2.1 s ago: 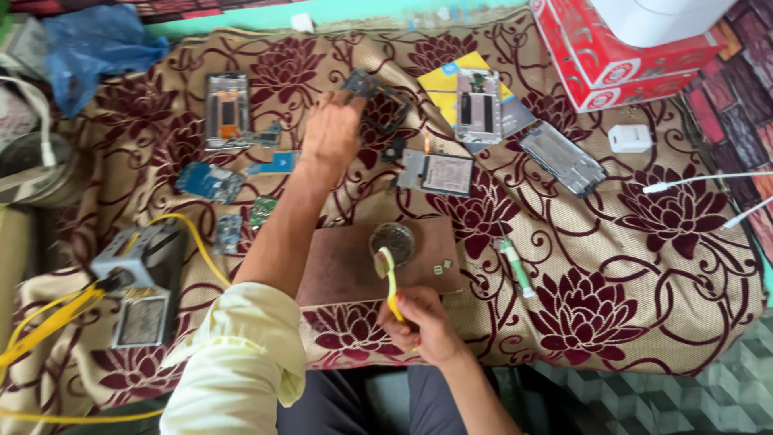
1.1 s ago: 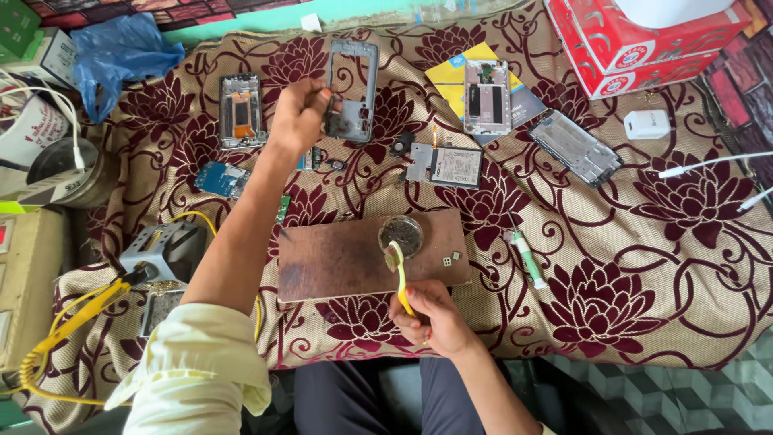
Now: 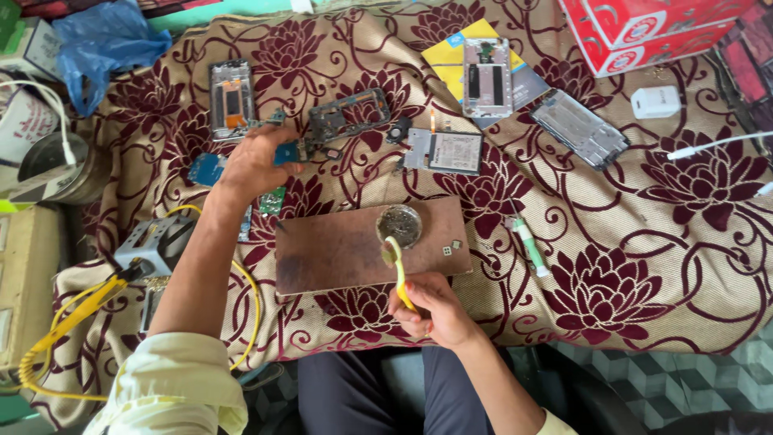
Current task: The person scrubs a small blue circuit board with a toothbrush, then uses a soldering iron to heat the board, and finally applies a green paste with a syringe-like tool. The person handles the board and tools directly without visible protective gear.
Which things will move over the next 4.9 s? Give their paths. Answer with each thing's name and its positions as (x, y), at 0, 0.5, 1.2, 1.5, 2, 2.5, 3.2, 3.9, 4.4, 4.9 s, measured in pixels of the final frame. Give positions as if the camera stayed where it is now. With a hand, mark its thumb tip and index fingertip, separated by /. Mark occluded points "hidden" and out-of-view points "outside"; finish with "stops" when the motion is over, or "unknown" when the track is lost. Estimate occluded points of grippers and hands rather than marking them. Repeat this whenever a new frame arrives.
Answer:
yellow toothbrush: (401, 279) (409, 274) (416, 278) (480, 249) (499, 232) (487, 228) (487, 236) stops
L-shaped blue circuit board: (285, 155) (270, 146) (269, 269) (275, 274) (275, 285) (300, 278) (292, 276) stops
yellow soldering iron: (89, 303) (89, 303) (89, 303) (89, 303) (89, 303) (89, 303) (89, 303) (139, 313) (179, 290) (497, 258)
left hand: (300, 170)/(296, 135) (274, 164)/(278, 158) (257, 282)/(269, 261) (282, 264)/(281, 242) (300, 291)/(265, 256) (284, 290)/(281, 274) (296, 306)/(289, 300) outside (26, 302)/outside (62, 276)/outside
right hand: (411, 284)/(395, 311) (420, 278)/(401, 303) (425, 280)/(406, 303) (488, 265)/(484, 244) (508, 246)/(511, 236) (515, 250)/(513, 230) (222, 326)/(210, 314) (127, 329)/(108, 313) (174, 306)/(165, 290) (525, 265)/(518, 260)

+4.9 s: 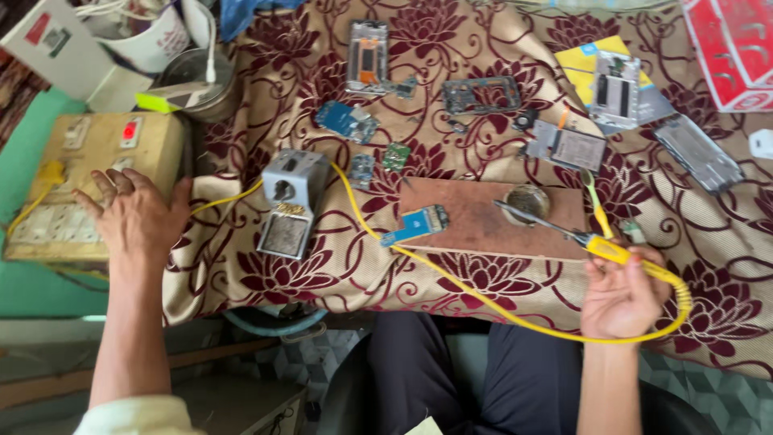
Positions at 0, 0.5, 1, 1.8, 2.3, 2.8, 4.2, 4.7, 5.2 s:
L-shaped blue circuit board: (418, 224) (418, 224) (418, 224) (440, 212) (440, 224) (439, 223) (441, 226) (428, 222) (437, 224)
yellow soldering iron: (608, 250) (566, 296) (582, 274) (588, 254) (585, 253) (569, 244) (591, 257) stops
left hand: (190, 181)/(122, 164) (370, 225)/(369, 230) (374, 239)/(353, 225) (415, 227)/(409, 211) (403, 228)/(407, 213) (416, 233)/(411, 219) (414, 239)/(415, 231) (428, 241)/(414, 225) (428, 241)/(420, 226)
right hand: (640, 259)/(633, 254) (560, 305)/(575, 289) (589, 283)/(594, 261) (600, 256)/(595, 248) (599, 250)/(592, 243) (577, 239)/(578, 232) (585, 255)/(582, 239) (599, 251)/(583, 241) (598, 254)/(578, 245)

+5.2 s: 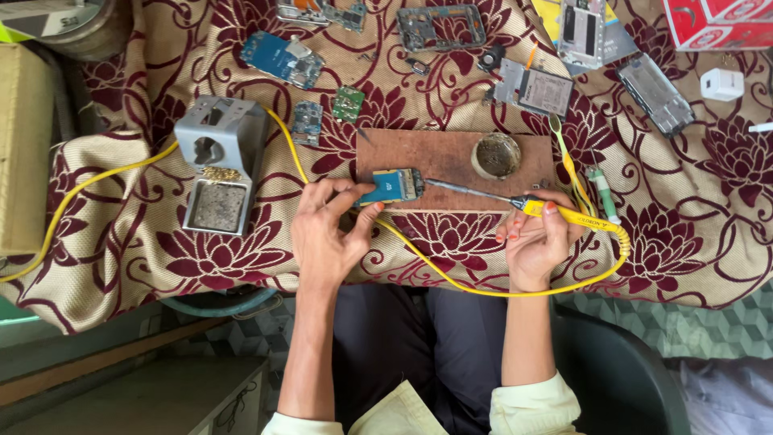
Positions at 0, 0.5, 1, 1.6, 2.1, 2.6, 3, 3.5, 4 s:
L-shaped blue circuit board: (389, 186) (400, 177) (400, 176) (397, 177) (400, 178) (397, 180) (396, 178) (399, 177) (404, 179)
yellow soldering iron: (550, 211) (594, 225) (577, 216) (577, 214) (599, 213) (558, 225) stops
right hand: (555, 206)/(536, 197) (598, 221)/(594, 214) (575, 205)/(572, 200) (576, 202)/(570, 199) (608, 205)/(594, 197) (582, 224)/(545, 213) (574, 220)/(542, 214) stops

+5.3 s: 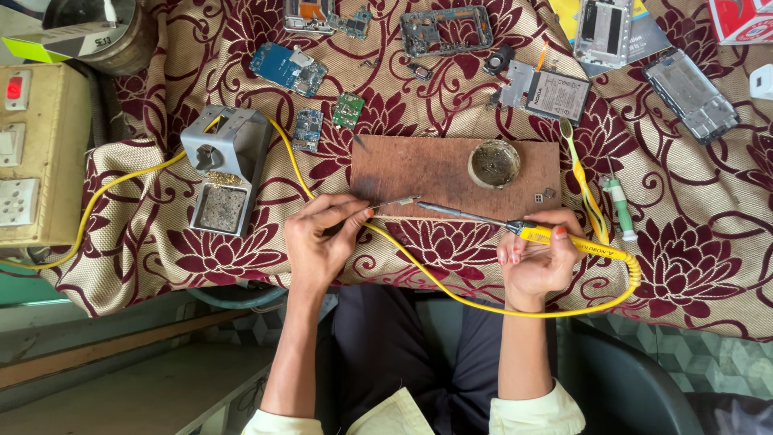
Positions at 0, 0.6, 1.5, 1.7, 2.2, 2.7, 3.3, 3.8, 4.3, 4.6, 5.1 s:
L-shaped blue circuit board: (389, 203) (379, 196) (385, 184) (385, 184) (385, 184) (385, 184) (378, 192) (410, 225) stops
yellow soldering iron: (547, 237) (547, 235) (290, 251) (196, 249) (177, 203) (189, 194) stops
green and white screwdriver: (620, 209) (620, 209) (620, 209) (620, 209) (620, 209) (620, 209) (624, 212) (452, 250) (436, 238) stops
left hand: (367, 213)/(364, 201) (371, 215)/(360, 193) (234, 209)/(237, 228) (189, 228)/(215, 253) (138, 238)/(166, 250) unknown
right hand: (567, 229)/(536, 222) (567, 226)/(537, 222) (297, 254)/(283, 234) (222, 255)/(186, 228) (201, 203)/(186, 176) (612, 227)/(622, 217) (618, 244)/(623, 221) (473, 265)/(456, 237) (456, 253)/(441, 229) (459, 249)/(445, 228) (462, 249)/(447, 228)

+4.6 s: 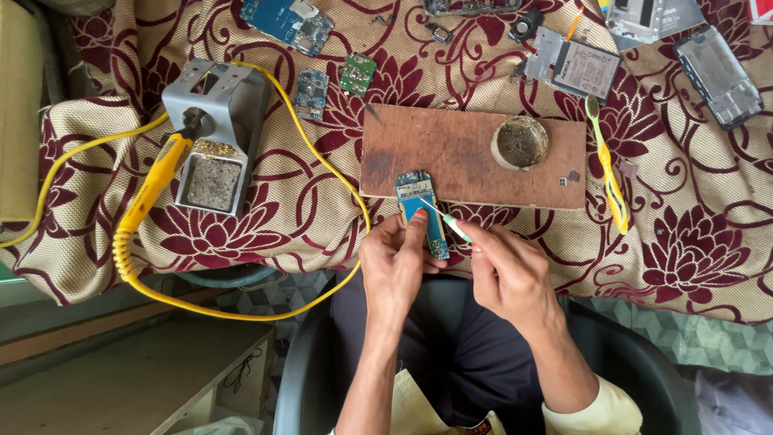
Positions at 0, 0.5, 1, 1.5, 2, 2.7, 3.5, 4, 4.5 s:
left hand: (420, 211)/(432, 232) (419, 212)/(423, 243) (419, 212)/(424, 240) (414, 215)/(424, 238) (413, 215)/(421, 242) (419, 216)/(429, 239) (417, 216)/(425, 242) (414, 218)/(419, 246) (415, 219)/(426, 240)
right hand: (478, 243)/(465, 219) (480, 242)/(467, 219) (471, 240)/(458, 217) (457, 240)/(456, 216) (452, 246)/(451, 230) (465, 246)/(463, 227) (463, 229)/(457, 219) (467, 237)/(452, 226) (475, 231)/(456, 230)

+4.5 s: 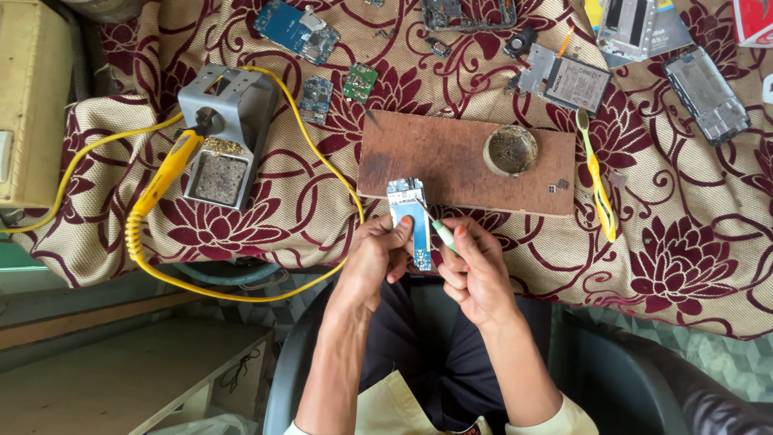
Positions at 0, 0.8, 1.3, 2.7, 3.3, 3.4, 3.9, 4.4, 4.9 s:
L-shaped blue circuit board: (409, 217) (411, 221) (405, 217) (427, 232) (409, 211) (413, 223) (405, 198) (412, 213) (413, 213)
green and white screwdriver: (447, 237) (455, 264) (503, 271) (522, 270) (446, 233) (454, 237) (493, 260) (448, 228) (446, 226)
left hand: (408, 215)/(418, 235) (405, 217)/(419, 231) (413, 222)/(414, 221) (402, 242)/(424, 216) (407, 222)/(408, 221) (405, 223)/(407, 220) (407, 209)/(401, 221) (404, 207)/(419, 226) (404, 207)/(419, 225)
right hand: (464, 228)/(447, 228) (438, 255)/(443, 233) (484, 267)/(491, 243) (495, 260)/(488, 238) (447, 261)/(450, 250) (434, 253)/(437, 238) (481, 254)/(487, 234) (452, 244)/(451, 224) (455, 240)/(451, 221)

